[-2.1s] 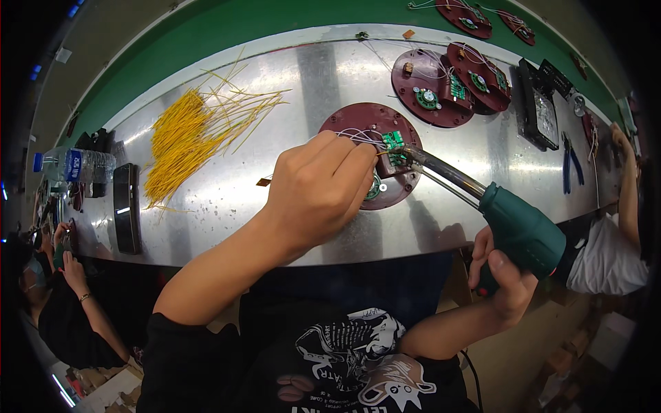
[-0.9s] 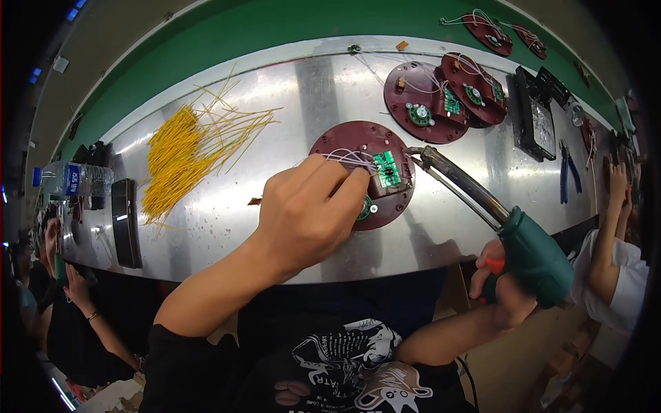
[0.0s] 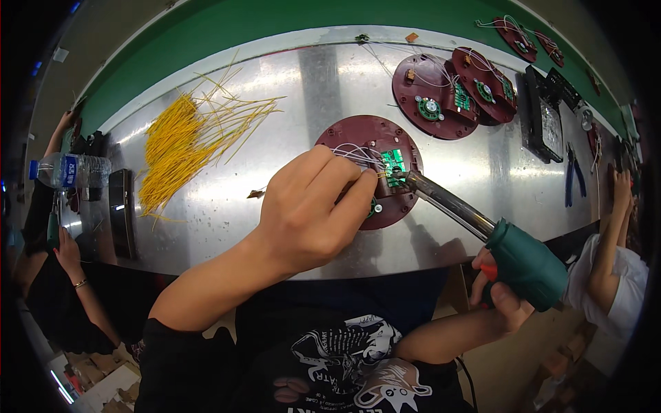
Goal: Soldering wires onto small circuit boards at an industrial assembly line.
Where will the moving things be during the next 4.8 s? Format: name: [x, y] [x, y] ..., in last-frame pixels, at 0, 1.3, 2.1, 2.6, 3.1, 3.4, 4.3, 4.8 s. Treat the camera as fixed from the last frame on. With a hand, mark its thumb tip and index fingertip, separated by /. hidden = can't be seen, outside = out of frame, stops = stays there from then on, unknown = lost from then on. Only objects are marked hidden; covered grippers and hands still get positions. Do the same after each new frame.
green soldering gun: [519, 258] [514, 260] [534, 255] [556, 253] [578, 267] [577, 292] [562, 287] [592, 272]
maroon disc with circuit board: [370, 170] [370, 170] [370, 170] [370, 170] [378, 175] [371, 16] outside outside
maroon disc with circuit board: [515, 39] [515, 39] [515, 39] [515, 39] [515, 39] [515, 39] [556, 61] [492, 33]
left hand: [353, 198]/[366, 174] [355, 194]/[366, 173] [354, 195]/[367, 175] [358, 191]/[370, 175] [369, 191]/[390, 139] [372, 26]/outside [553, 49]/[547, 43] outside
right hand: [497, 291]/[490, 248] [492, 291]/[489, 255] [507, 286]/[502, 253] [531, 277]/[526, 243] [559, 280]/[551, 250] [565, 290]/[563, 264] [557, 285]/[558, 266] [575, 277]/[573, 248]

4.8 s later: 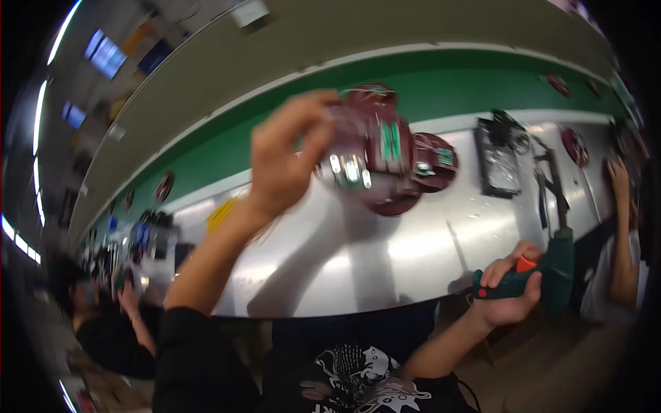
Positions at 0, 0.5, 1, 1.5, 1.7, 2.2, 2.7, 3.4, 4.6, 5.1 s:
green soldering gun: [556, 266] [501, 215] [497, 219] [506, 217] [507, 215] [504, 218] stops
maroon disc with circuit board: [364, 153] [336, 249] stops
thin yellow wire: hidden hidden hidden [229, 199] [230, 195] [248, 200] [250, 198] [250, 199] [255, 218] [255, 216]
left hand: [331, 131]/[332, 121] [281, 237]/[274, 225] [236, 230]/[235, 226] [222, 216]/[224, 214] [227, 215]/[230, 213] [241, 217]/[243, 204] [245, 218]/[246, 204] [244, 215]/[246, 206] [249, 223]/[250, 220] [250, 222]/[250, 219]
right hand: [538, 279]/[525, 255] [487, 225]/[469, 214] [485, 231]/[468, 220] [497, 231]/[475, 220] [497, 229]/[476, 219] [495, 233]/[473, 221] stops

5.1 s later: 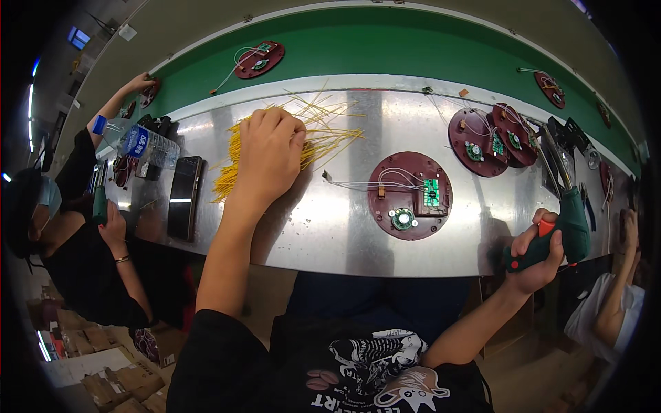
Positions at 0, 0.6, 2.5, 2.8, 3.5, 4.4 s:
green soldering gun: [573, 222] hidden [521, 266] [520, 268] [521, 272] [543, 262]
thin yellow wire: [308, 128] [310, 113] [417, 193] [417, 192] [418, 193] hidden
left hand: [299, 134]/[299, 131] [301, 126]/[302, 122] [396, 204]/[405, 194] [397, 203]/[405, 193] [402, 205]/[402, 198] unknown

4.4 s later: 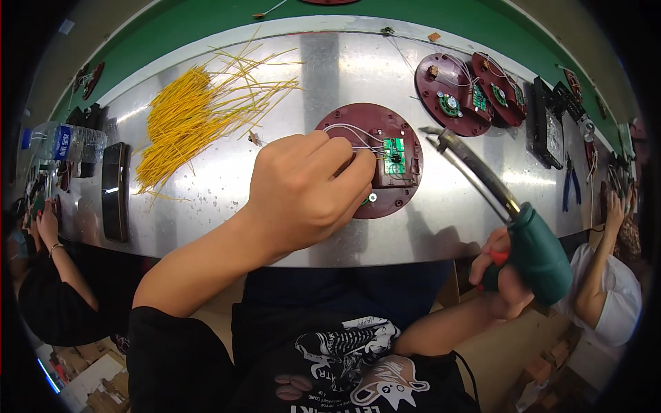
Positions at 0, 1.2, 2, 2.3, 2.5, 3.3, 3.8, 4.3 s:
green soldering gun: [536, 248] [542, 227] [508, 249] [505, 250] [504, 249] [539, 248] [554, 222] [561, 240]
maroon disc with circuit board: [371, 160] [371, 160] [371, 160] [371, 160] [371, 160] [371, 160] [371, 160] [382, 168]
thin yellow wire: hidden [303, 84] [339, 138] [338, 138] [337, 137] [339, 137] [336, 138] hidden
right hand: [501, 272]/[497, 237] [520, 248]/[512, 204] [487, 278]/[482, 236] [480, 276]/[484, 236] [478, 277]/[484, 236] [510, 268]/[504, 231] [535, 238]/[519, 211] [544, 243]/[535, 215]

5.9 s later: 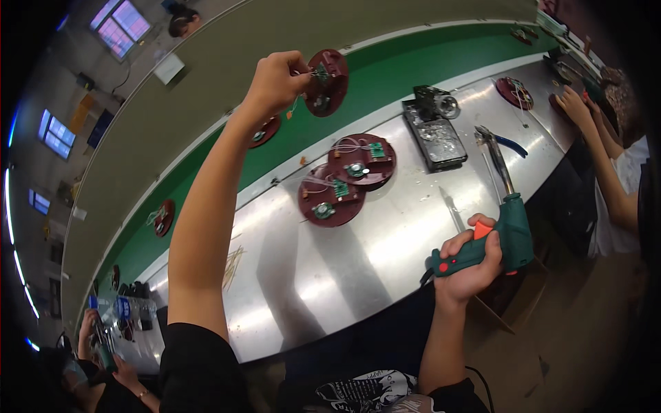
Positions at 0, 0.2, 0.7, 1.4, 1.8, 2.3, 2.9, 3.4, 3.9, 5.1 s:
green soldering gun: [513, 232] [521, 234] [487, 220] [489, 204] [488, 208] [443, 265] [438, 292] stops
maroon disc with circuit board: [325, 83] [322, 182] [308, 269] stops
thin yellow wire: hidden hidden hidden [205, 261] [194, 251] [221, 260] [260, 271] [252, 271] [253, 271] [293, 274]
left hand: [308, 83]/[305, 80] [301, 171]/[299, 163] [271, 266]/[271, 250] [206, 264]/[207, 260] [195, 255]/[198, 250] [292, 287]/[289, 283] [298, 283]/[298, 275] [299, 283]/[299, 275] [303, 283]/[298, 278] [278, 273]/[276, 266]
right hand: [498, 235]/[477, 220] [504, 237]/[483, 220] [474, 231]/[447, 216] [477, 213]/[454, 203] [478, 216]/[456, 206] [425, 296]/[422, 252] [422, 325]/[420, 285] [418, 329]/[420, 294] [419, 326]/[422, 292] [420, 321]/[416, 279]

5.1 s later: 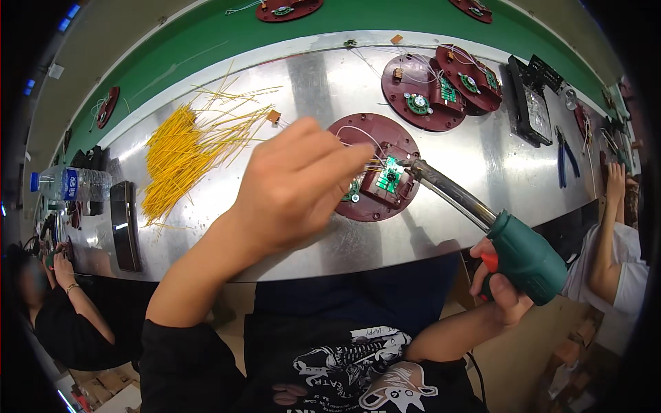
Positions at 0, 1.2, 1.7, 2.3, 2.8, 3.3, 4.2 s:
green soldering gun: [523, 253] [512, 255] [511, 255] [520, 257] [511, 254] [511, 251] [549, 203]
left hand: [341, 159]/[349, 148] [357, 178]/[366, 171] stops
right hand: [499, 281]/[497, 232] [489, 283]/[487, 251] [485, 284]/[484, 250] [490, 291]/[486, 255] [486, 286]/[484, 239] [488, 283]/[485, 241] [532, 220]/[511, 191]

